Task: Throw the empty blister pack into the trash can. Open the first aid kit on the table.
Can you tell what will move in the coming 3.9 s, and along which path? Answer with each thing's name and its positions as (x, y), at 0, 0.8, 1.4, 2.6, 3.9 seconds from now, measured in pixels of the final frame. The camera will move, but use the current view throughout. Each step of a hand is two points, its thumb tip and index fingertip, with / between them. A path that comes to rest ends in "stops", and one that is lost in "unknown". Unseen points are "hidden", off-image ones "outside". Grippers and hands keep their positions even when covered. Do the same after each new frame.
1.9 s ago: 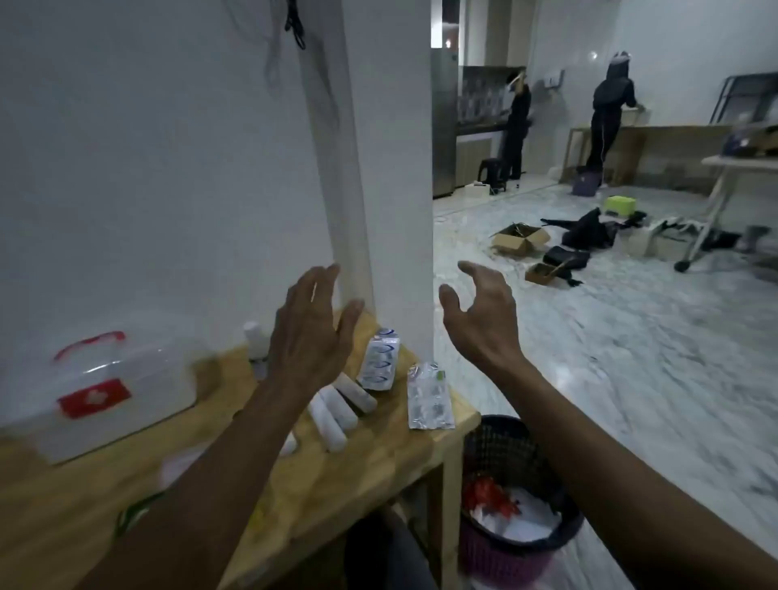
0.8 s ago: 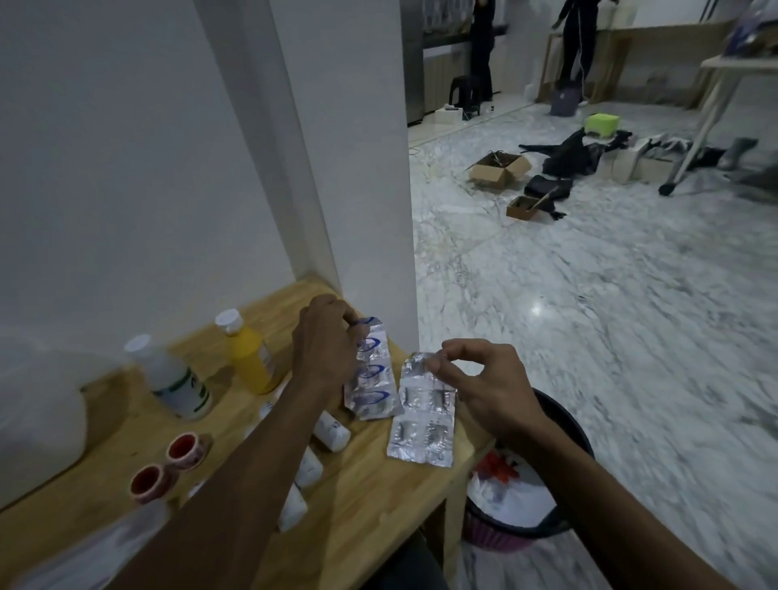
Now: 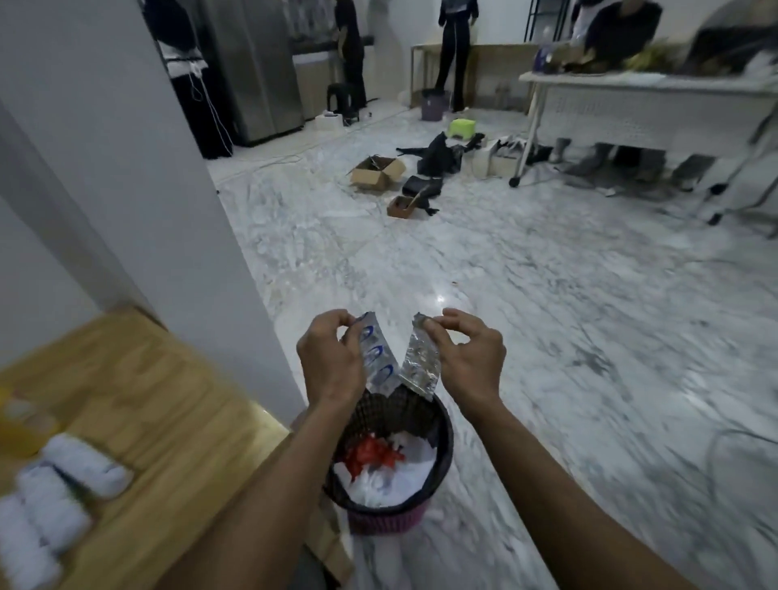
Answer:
blister pack with blue print: (377, 355) (381, 435) (383, 478) (383, 478) hidden
plain silver blister pack: (421, 358) (408, 433) (408, 461) (408, 461) hidden
left hand: (357, 321)/(356, 322) (368, 406)/(371, 408) (370, 403)/(359, 398) (140, 438)/(122, 410) unknown
right hand: (425, 318)/(430, 322) (407, 396)/(410, 399) (399, 396)/(411, 391) (227, 396)/(241, 364) outside

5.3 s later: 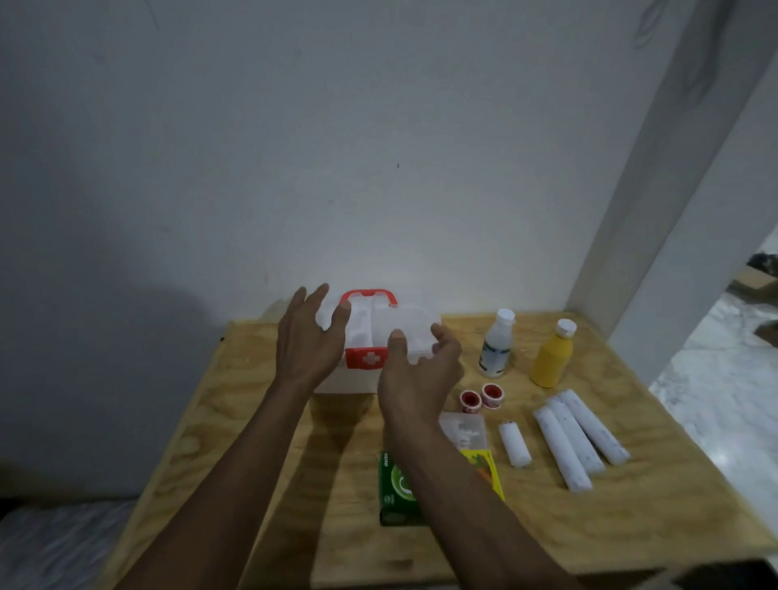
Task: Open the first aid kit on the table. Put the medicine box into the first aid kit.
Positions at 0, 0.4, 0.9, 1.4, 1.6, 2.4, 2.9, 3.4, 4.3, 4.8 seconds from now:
left hand: (344, 299)/(322, 281) (344, 304)/(324, 287) (344, 304)/(322, 287) (345, 303)/(324, 287) (340, 303)/(320, 285) (337, 295)/(304, 285) (341, 302)/(309, 291) (340, 302)/(310, 292) (344, 316)/(319, 298) (345, 321)/(321, 301)
right hand: (401, 330)/(436, 322) (381, 343)/(422, 347) (382, 335)/(407, 329) (372, 353)/(378, 339) (376, 337)/(382, 332) (373, 202)/(381, 192) (375, 188)/(381, 176) (378, 190)/(383, 179) (446, 420)/(444, 386) (456, 508)/(444, 445)

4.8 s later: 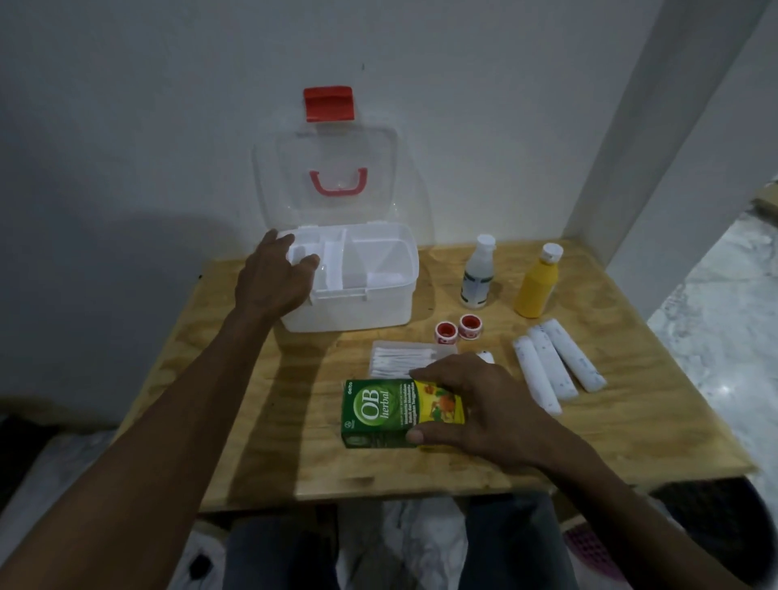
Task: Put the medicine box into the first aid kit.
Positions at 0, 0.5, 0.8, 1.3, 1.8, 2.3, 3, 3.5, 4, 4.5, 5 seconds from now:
green and yellow medicine box: (402, 411) (403, 412) (414, 310) (402, 246) (380, 265) (378, 273) (378, 284) (357, 288) stops
right hand: (412, 433)/(408, 374) (403, 441)/(406, 376) (415, 330)/(415, 272) (392, 239)/(391, 205) (355, 262)/(357, 235) (350, 273)/(353, 249) (364, 249)/(361, 247) (337, 235)/(339, 226) (331, 235)/(336, 212) (331, 235)/(336, 212) (391, 259)/(400, 228)

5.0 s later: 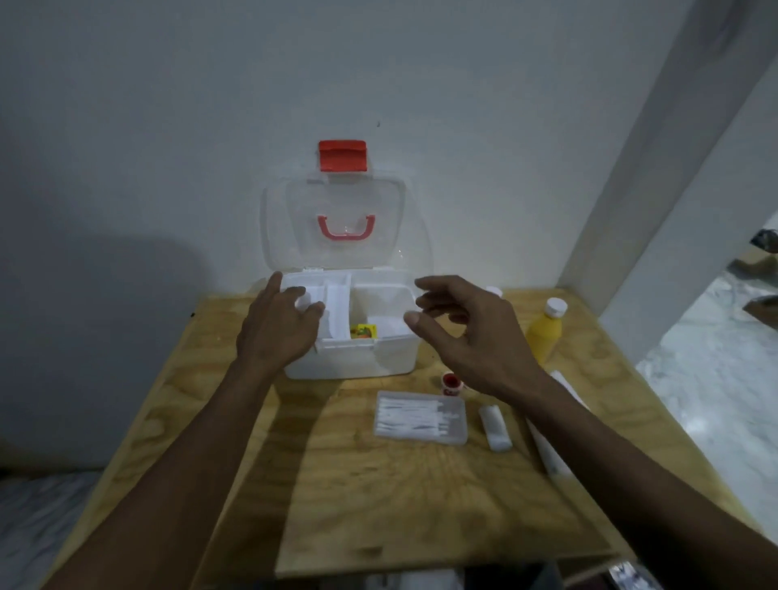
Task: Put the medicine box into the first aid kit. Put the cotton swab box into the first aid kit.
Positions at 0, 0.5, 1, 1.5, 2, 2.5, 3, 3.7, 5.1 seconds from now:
clear cotton swab box: (421, 417) (421, 418) (424, 413) (417, 280) (392, 292) (377, 303) (372, 305) (372, 314) hidden
right hand: (408, 314)/(416, 283) (436, 435)/(442, 388) (435, 436)/(438, 381) (428, 299)/(435, 252) (395, 302)/(401, 262) (374, 318)/(378, 278) (363, 321)/(367, 283) (376, 302)/(369, 288) (337, 288)/(344, 257)

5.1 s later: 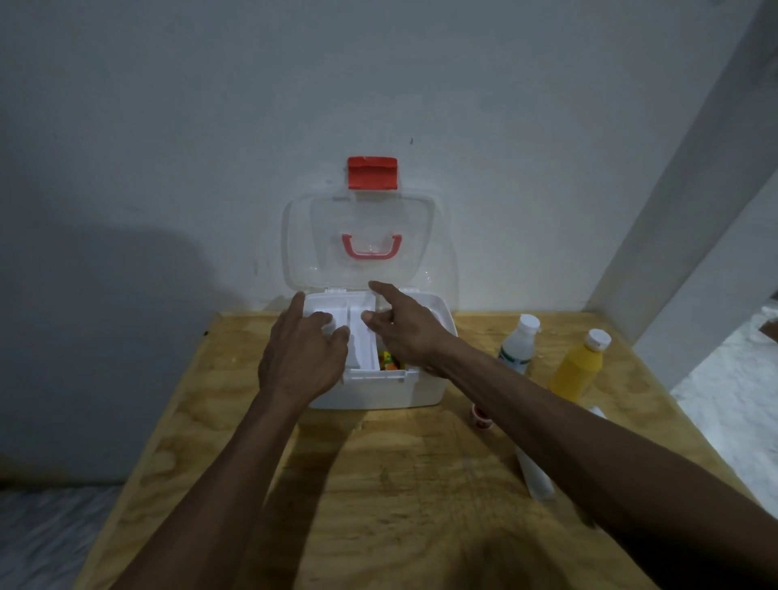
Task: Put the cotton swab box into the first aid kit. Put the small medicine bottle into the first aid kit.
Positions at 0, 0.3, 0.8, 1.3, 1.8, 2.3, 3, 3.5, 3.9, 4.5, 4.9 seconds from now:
small red and white tape roll: (481, 416) (481, 416) (481, 416) (484, 412) (481, 412) (472, 423) (369, 356) (313, 304) (311, 307) (315, 320) (314, 322)
small red and white tape roll: (508, 410) (508, 410) (508, 410) (510, 408) (501, 407) (504, 409) (443, 354) (349, 296) (331, 301) (333, 312) (334, 311)
left hand: (344, 326)/(328, 312) (344, 325)/(328, 313) (366, 313)/(345, 296) (506, 420)/(498, 407) (495, 421)/(489, 412) (485, 429)/(480, 425) (381, 367)/(375, 360) (323, 304)/(314, 302) (315, 308)/(305, 304) (324, 318)/(310, 312) (323, 318)/(310, 310)
right hand: (363, 312)/(370, 279) (361, 313)/(373, 277) (525, 312)/(524, 298) (518, 406)/(520, 392) (511, 407)/(508, 398) (508, 407)/(509, 409) (443, 362)/(447, 367) (339, 294)/(346, 293) (322, 297)/(328, 298) (323, 307)/(329, 304) (326, 305)/(332, 302)

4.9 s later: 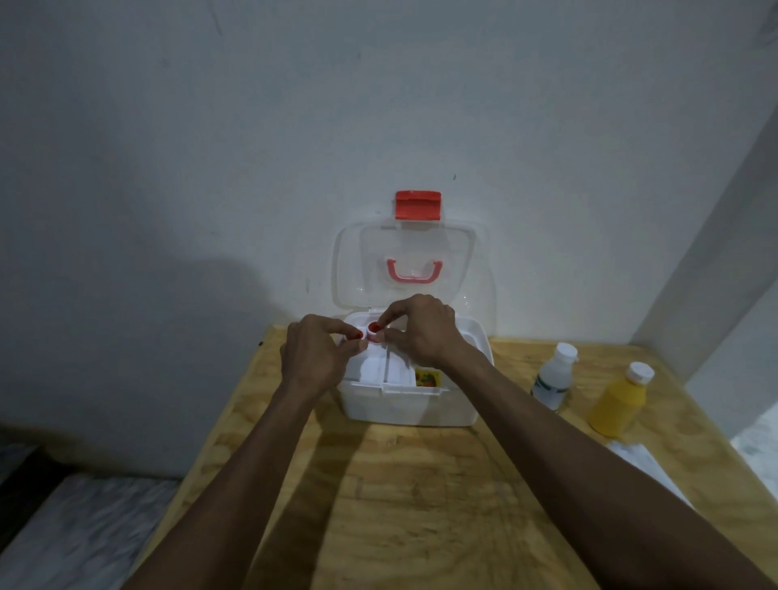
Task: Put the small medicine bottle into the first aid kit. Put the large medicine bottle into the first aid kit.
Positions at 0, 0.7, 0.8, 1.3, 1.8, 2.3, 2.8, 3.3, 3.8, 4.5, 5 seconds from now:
white medicine bottle: (554, 377) (554, 377) (554, 377) (554, 377) (566, 383) (589, 385) (490, 324) (457, 314) (455, 336) (449, 348) (453, 342)
yellow medicine bottle: (620, 401) (620, 401) (620, 401) (620, 401) (620, 401) (641, 383) (562, 327) (486, 325) (476, 353) (472, 361) (475, 363)
left hand: (366, 336)/(355, 327) (435, 361)/(420, 340) (471, 374)/(459, 348) (587, 378)/(569, 340) (585, 366)/(574, 346) (603, 352)/(593, 330) (500, 278)/(485, 257) (463, 276)/(455, 263) (464, 303)/(459, 293) (458, 326)/(456, 316) (455, 319)/(448, 299)
right hand: (369, 324)/(375, 321) (504, 363)/(498, 354) (557, 374)/(551, 369) (646, 383)/(663, 357) (634, 382)/(645, 366) (658, 355)/(667, 341) (577, 288)/(581, 275) (490, 290)/(496, 278) (480, 322)/(483, 311) (469, 341)/(475, 329) (500, 338)/(506, 327)

